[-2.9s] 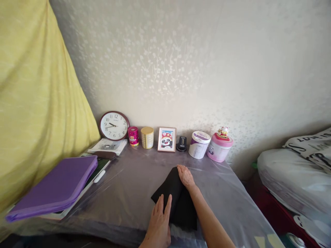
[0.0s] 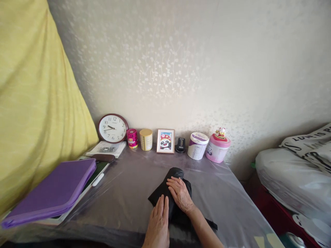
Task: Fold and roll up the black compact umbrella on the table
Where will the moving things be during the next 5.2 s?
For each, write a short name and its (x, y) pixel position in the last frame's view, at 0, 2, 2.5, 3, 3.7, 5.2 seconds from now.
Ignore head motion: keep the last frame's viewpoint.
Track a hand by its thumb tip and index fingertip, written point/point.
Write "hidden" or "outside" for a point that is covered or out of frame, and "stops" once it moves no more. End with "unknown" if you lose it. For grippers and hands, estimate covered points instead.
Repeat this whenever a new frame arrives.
black compact umbrella: (171, 194) (184, 203) (177, 203) (178, 202) (179, 204) (179, 205)
left hand: (159, 228)/(167, 199) (163, 228)/(162, 196) (169, 226)/(167, 196) (164, 228)/(160, 197) (165, 232)/(164, 199) (165, 240)/(170, 203)

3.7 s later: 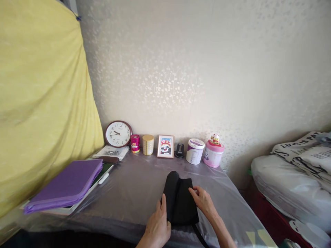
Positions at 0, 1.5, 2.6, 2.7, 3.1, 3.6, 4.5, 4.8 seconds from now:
left hand: (164, 223)/(163, 194) (164, 232)/(169, 199) (165, 227)/(167, 196) (165, 227)/(167, 197) (165, 228)/(166, 198) (160, 222)/(158, 201) (165, 230)/(167, 201) (159, 233)/(166, 200)
right hand: (191, 189)/(191, 191) (168, 184)/(166, 186) (189, 191)/(189, 191) (185, 187)/(185, 189) (170, 180)/(170, 179) (165, 182)/(164, 183) (168, 185)/(164, 185) (170, 175)/(166, 177)

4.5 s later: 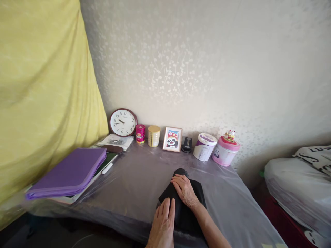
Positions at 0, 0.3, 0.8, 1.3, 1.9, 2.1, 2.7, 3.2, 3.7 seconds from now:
left hand: (170, 231)/(173, 200) (164, 235)/(172, 199) (164, 234)/(172, 199) (165, 235)/(172, 199) (164, 238)/(172, 200) (165, 238)/(172, 205) (165, 227)/(166, 204) (171, 226)/(176, 201) (164, 232)/(173, 199)
right hand: (175, 183)/(170, 183) (177, 172)/(172, 173) (203, 181)/(201, 180) (200, 200)/(198, 200) (180, 183)/(179, 180) (175, 182)/(175, 178) (170, 183)/(167, 186) (168, 191)/(163, 193) (173, 184)/(168, 185)

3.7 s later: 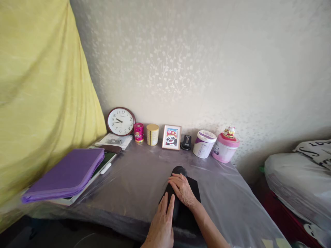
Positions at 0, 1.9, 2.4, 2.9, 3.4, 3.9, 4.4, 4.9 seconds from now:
left hand: (164, 231)/(172, 197) (165, 228)/(170, 195) (165, 232)/(170, 197) (167, 224)/(166, 200) (174, 217)/(178, 203) (172, 217)/(172, 195) (167, 221)/(170, 195) (169, 217)/(170, 194)
right hand: (172, 183)/(167, 183) (190, 191)/(189, 187) (174, 182)/(175, 176) (169, 184)/(168, 186) (166, 190)/(162, 196) (171, 186)/(165, 185) (174, 169)/(171, 172) (199, 182)/(195, 184)

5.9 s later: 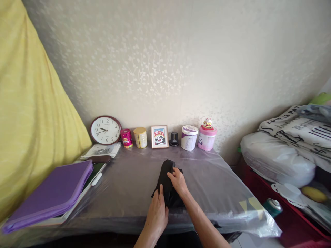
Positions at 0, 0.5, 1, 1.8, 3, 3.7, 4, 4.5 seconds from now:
left hand: (161, 207)/(161, 187) (160, 207)/(160, 191) (163, 207)/(164, 189) (156, 212)/(159, 188) stops
right hand: (169, 173)/(170, 169) (161, 176)/(161, 171) (158, 178)/(155, 181) (159, 173)/(155, 175) (182, 173)/(180, 173) (177, 174)/(177, 172) (173, 172)/(173, 171) (167, 169)/(168, 164)

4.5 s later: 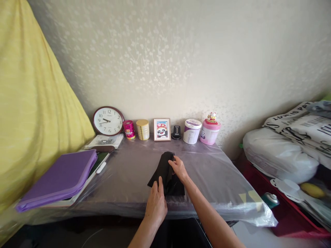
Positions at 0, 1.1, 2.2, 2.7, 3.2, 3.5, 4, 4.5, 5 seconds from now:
right hand: (170, 161)/(170, 156) (162, 163)/(164, 158) (162, 171)/(158, 169) (163, 157)/(159, 157) (181, 156)/(178, 156) (182, 164)/(179, 165) (171, 167)/(172, 163) (166, 167)/(167, 160) (168, 164)/(166, 161)

